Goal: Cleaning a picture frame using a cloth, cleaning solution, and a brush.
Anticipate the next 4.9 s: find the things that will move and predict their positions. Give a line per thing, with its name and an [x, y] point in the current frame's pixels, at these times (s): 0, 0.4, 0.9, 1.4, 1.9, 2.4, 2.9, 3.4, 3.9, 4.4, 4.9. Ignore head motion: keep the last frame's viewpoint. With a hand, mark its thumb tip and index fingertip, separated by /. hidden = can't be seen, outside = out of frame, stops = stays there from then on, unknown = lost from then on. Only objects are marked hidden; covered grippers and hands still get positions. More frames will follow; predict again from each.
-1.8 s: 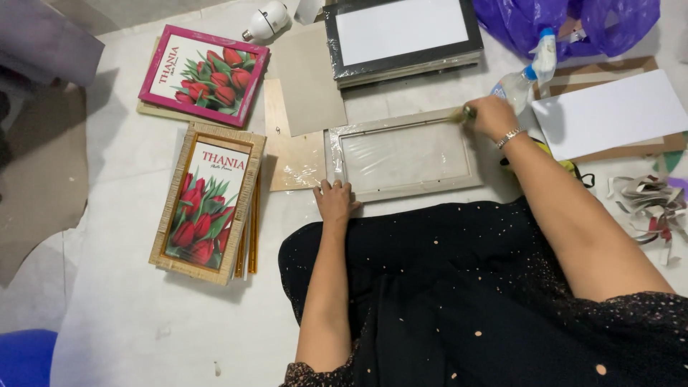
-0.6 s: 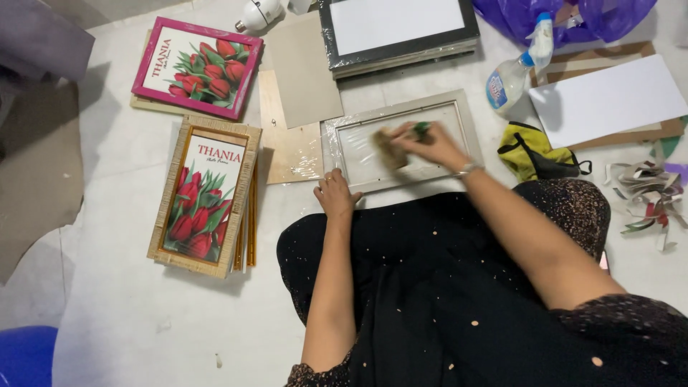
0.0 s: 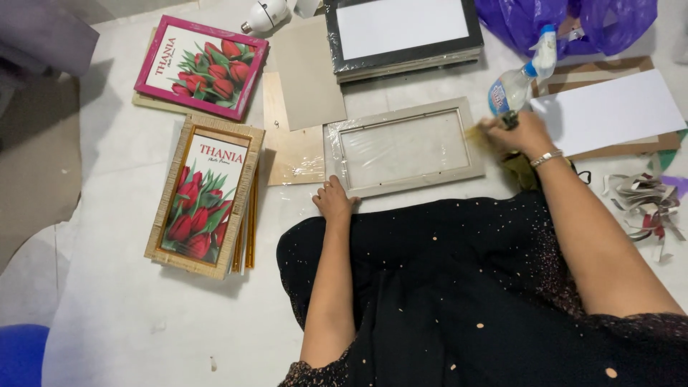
wide paintbrush with green handle: [489, 130] [372, 152] [486, 112] [374, 134] [439, 114] [360, 131] [475, 106] [360, 151] [462, 122] [395, 157] [477, 139]
right hand: [488, 137]/[496, 133] [373, 156]/[371, 146] [481, 118]/[486, 105] [374, 132]/[374, 123] [432, 114]/[435, 104] [359, 126]/[360, 122] [472, 111]/[478, 99] [359, 150]/[361, 142] [454, 121]/[458, 116] [397, 154]/[396, 147] [473, 138]/[473, 131]

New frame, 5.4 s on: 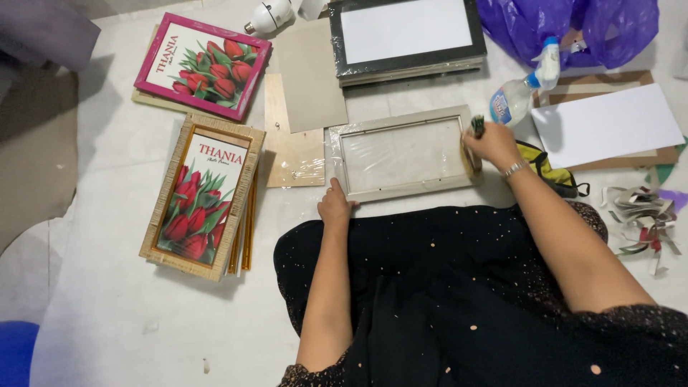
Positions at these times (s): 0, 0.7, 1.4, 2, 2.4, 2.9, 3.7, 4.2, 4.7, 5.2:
wide paintbrush with green handle: [473, 145] [419, 121] [432, 141] [374, 165] [382, 170] [447, 161] [362, 172] [460, 132] [393, 136] [469, 135]
right hand: [466, 138]/[478, 143] [414, 123]/[420, 115] [437, 135]/[439, 132] [366, 164]/[367, 157] [384, 166]/[384, 159] [450, 162]/[450, 157] [365, 171]/[366, 162] [451, 131]/[455, 128] [396, 133]/[394, 126] [466, 140]/[465, 131]

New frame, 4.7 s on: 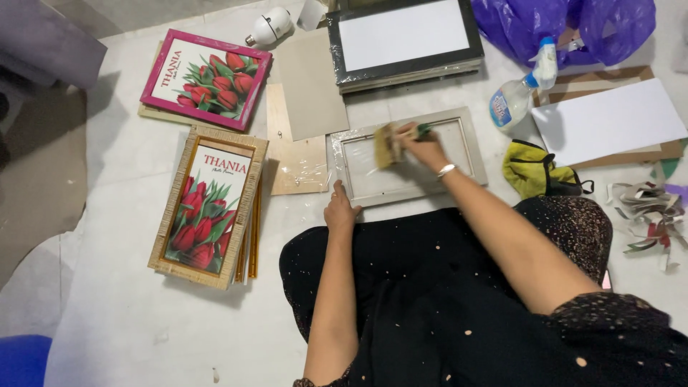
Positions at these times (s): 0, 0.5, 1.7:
wide paintbrush with green handle: [396, 142] [472, 139] [504, 143]
right hand: [398, 138]/[397, 132] [469, 144]/[468, 134] [520, 170]/[509, 165]

